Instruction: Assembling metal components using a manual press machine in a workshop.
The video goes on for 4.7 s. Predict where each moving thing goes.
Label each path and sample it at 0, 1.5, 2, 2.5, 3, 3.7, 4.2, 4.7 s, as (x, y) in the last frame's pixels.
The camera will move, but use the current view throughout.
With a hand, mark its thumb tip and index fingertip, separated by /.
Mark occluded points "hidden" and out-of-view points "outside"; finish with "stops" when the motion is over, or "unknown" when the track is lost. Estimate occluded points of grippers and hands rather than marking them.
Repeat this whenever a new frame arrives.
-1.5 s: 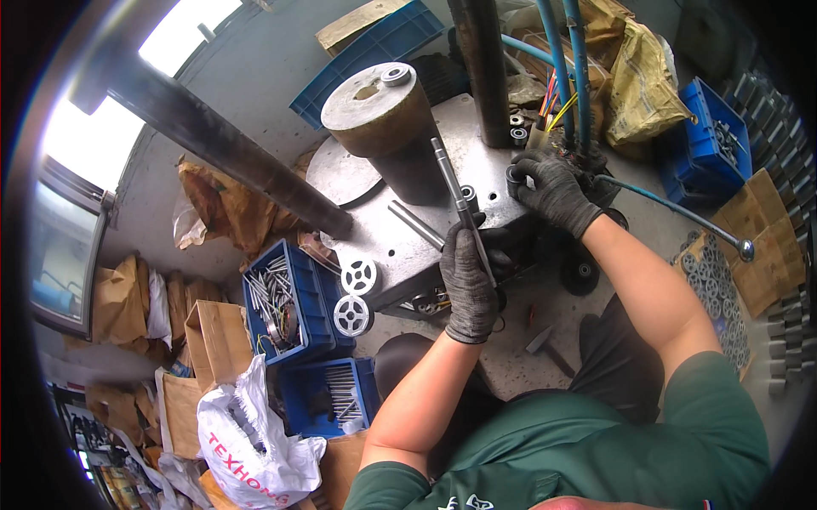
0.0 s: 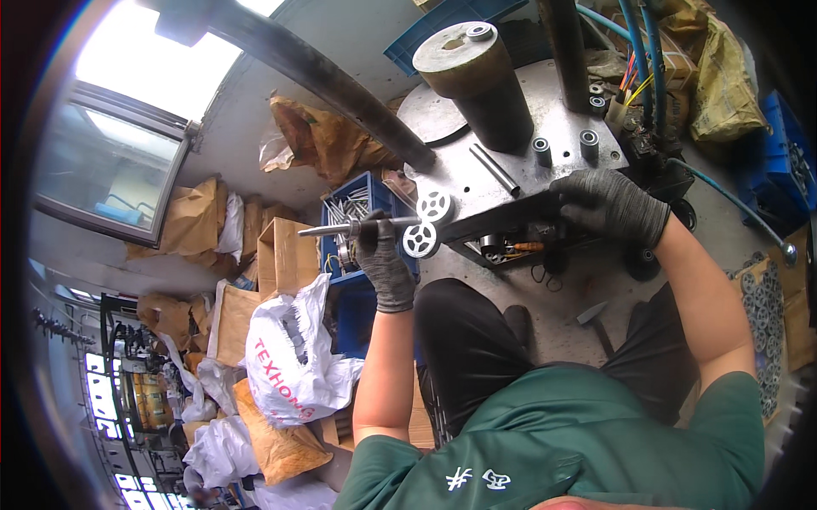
long stepped steel shaft: (360, 227) (381, 225) (384, 222) (396, 227) (386, 266) (517, 240) (546, 238) (530, 224)
round perforated metal rotor: (419, 238) (419, 238) (423, 238) (419, 233) (417, 255) (550, 264) (567, 268) (548, 239)
left hand: (384, 221)/(378, 212) (411, 229)/(400, 228) (415, 225)/(402, 226) (421, 224)/(417, 226) (405, 245)/(408, 239) (535, 236)/(542, 235) (557, 237)/(565, 252) (540, 218)/(546, 221)
right hand: (570, 212)/(556, 187) (589, 236)/(574, 213) (592, 241)/(580, 217) (597, 243)/(585, 220) (599, 244)/(587, 221) (616, 253)/(608, 229) (628, 257)/(620, 233) (622, 255)/(616, 232)

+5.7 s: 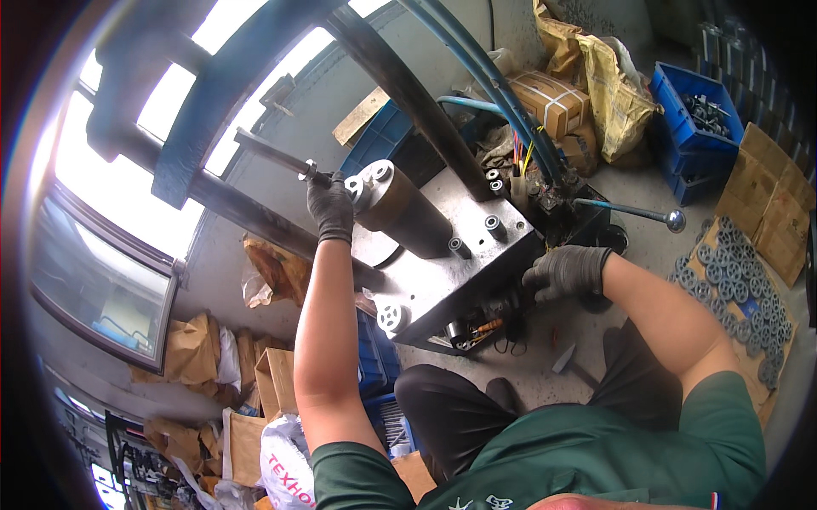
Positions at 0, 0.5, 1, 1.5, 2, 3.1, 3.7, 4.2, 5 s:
long stepped steel shaft: (319, 177) (337, 159) (338, 163) (351, 165) (340, 162) (339, 157) (340, 155) stops
round perforated metal rotor: (355, 190) (368, 176) (364, 179) (374, 176) (365, 172) (368, 174) stops
smooth steel tube: (272, 152) (294, 119) (292, 127) (310, 130) (304, 129) (307, 122) stops
blue press lever with ball knob: (625, 209) (625, 209) (625, 209) (625, 209) (625, 209) (619, 232) (619, 231) (621, 231) (618, 222)
left hand: (337, 172)/(331, 173) (353, 155)/(352, 159) (365, 165)/(357, 173) (372, 169)/(365, 171) (367, 159)/(349, 162) (346, 150)/(337, 149) (344, 147)/(339, 147) (345, 149)/(338, 149) (354, 152)/(343, 152)
right hand: (541, 302)/(531, 286) (540, 307)/(531, 291) (542, 311)/(532, 295) (543, 310)/(533, 296) (544, 300)/(531, 282) (645, 287)/(652, 277) (649, 282)/(653, 275) (648, 280)/(653, 270) (651, 239)/(643, 224)

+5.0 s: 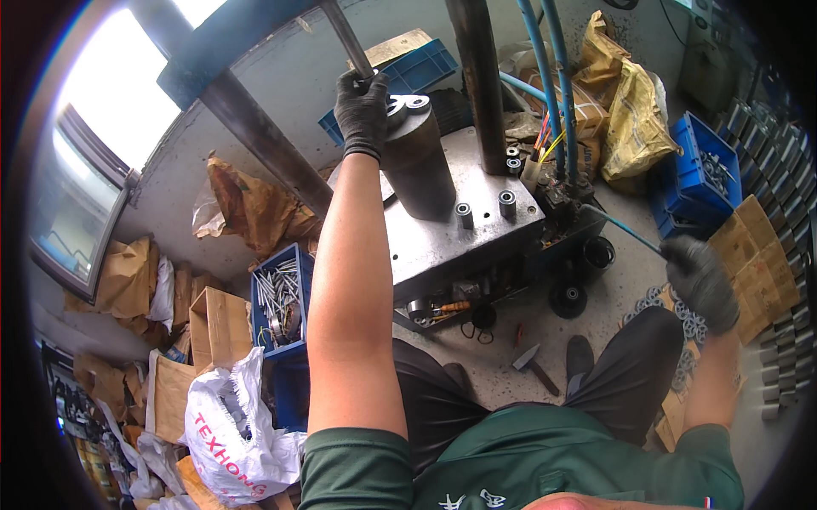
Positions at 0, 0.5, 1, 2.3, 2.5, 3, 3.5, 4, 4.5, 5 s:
long stepped steel shaft: (369, 79) (369, 81) (375, 80) (374, 81) (373, 80) (377, 82) (373, 84) (374, 83) (377, 83) (386, 99)
smooth steel tube: (346, 36) (349, 38) (355, 39) (354, 40) (351, 39) (355, 41) (352, 44) (356, 44) (362, 52) (361, 53)
blue press lever with ball knob: (634, 235) (629, 165) (633, 250) (633, 241) (631, 236) (634, 241) (631, 240) (631, 234) (632, 176) (626, 162)
left hand: (381, 78)/(367, 76) (389, 83)/(375, 80) (392, 83)/(381, 78) (377, 75)/(381, 76) (377, 74)/(383, 77) (379, 76)/(385, 80) (380, 78)/(384, 83) (382, 76)/(387, 81) (389, 80)/(387, 81) (365, 84)/(365, 78)
right hand: (670, 259)/(666, 243) (649, 85)/(643, 71) (659, 310)/(657, 300) (664, 292)/(664, 286) (662, 286)/(660, 275) (662, 293)/(657, 280) (664, 286)/(658, 273) (665, 278)/(658, 265) (680, 110)/(679, 99) (662, 74)/(662, 65)

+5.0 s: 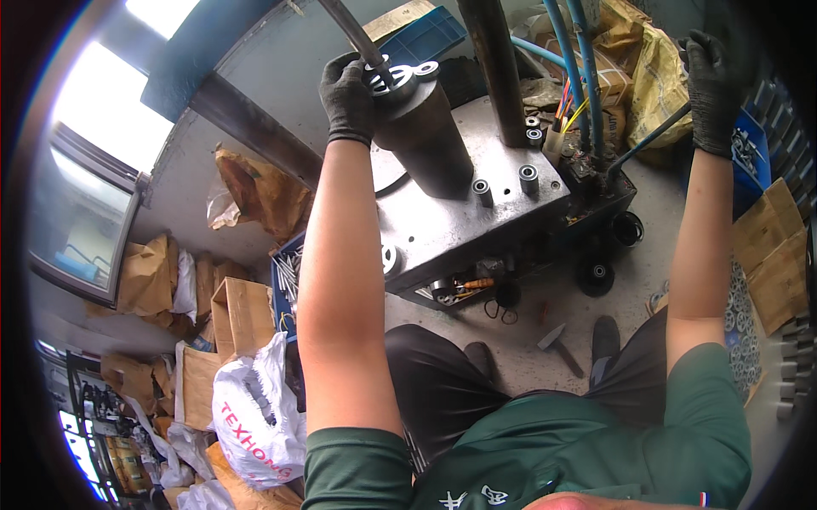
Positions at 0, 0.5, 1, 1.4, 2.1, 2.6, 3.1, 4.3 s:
long stepped steel shaft: (384, 74) (376, 69) (384, 68) (369, 63) (386, 59) (386, 59) (391, 56) (340, 81)
round perforated metal rotor: (392, 83) (391, 82) (398, 79) (391, 78) (408, 75) (405, 76) (410, 74) (360, 75)
smooth steel tube: (351, 28) (364, 49) (369, 44) (351, 37) (368, 30) (370, 30) (375, 28) (271, 108)
blue press lever with ball knob: (654, 135) (657, 134) (661, 133) (662, 155) (683, 204) stops
left hand: (360, 61)/(359, 54) (373, 61)/(365, 52) (370, 57)/(364, 55) (409, 66)/(375, 59) (408, 62)/(385, 56) (405, 58)/(385, 57) (407, 58)/(387, 55) (342, 63)/(316, 66)

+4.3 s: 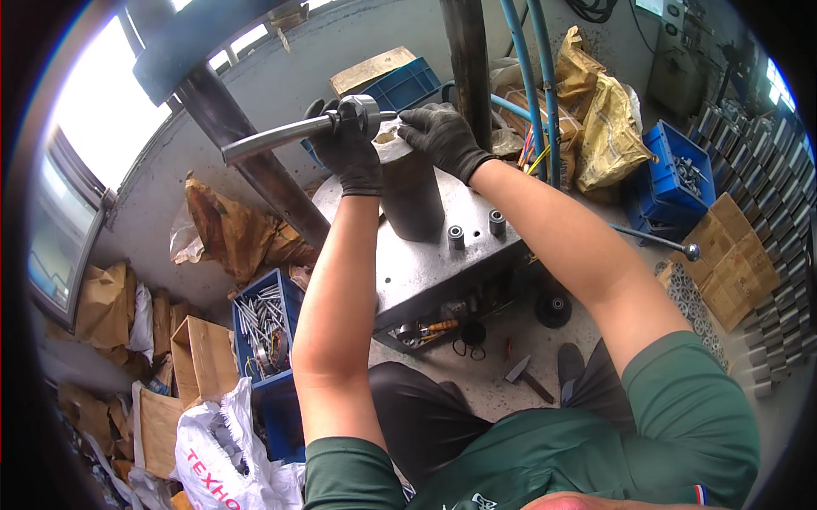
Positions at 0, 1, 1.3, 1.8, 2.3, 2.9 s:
long stepped steel shaft: (342, 121) (368, 93) (372, 93) (378, 91) (378, 91) (372, 84)
round perforated metal rotor: (361, 117) (380, 92) (385, 95) (388, 92) (389, 94) (383, 88)
smooth steel tube: (274, 138) (311, 50) (312, 55) (329, 38) (331, 37) (339, 20)
blue press lever with ball knob: (648, 237) (620, 227) (611, 224) (618, 225) (604, 169) (605, 169)
left hand: (348, 104)/(321, 103) (365, 81)/(352, 80) (373, 80)/(362, 82) (377, 75)/(369, 75) (383, 78)/(375, 78) (379, 68)/(373, 67)
right hand: (401, 130)/(404, 112) (566, 215)/(566, 205) (638, 240)/(641, 228) (664, 229)/(662, 215) (602, 83)/(621, 44) (616, 89)/(618, 79)

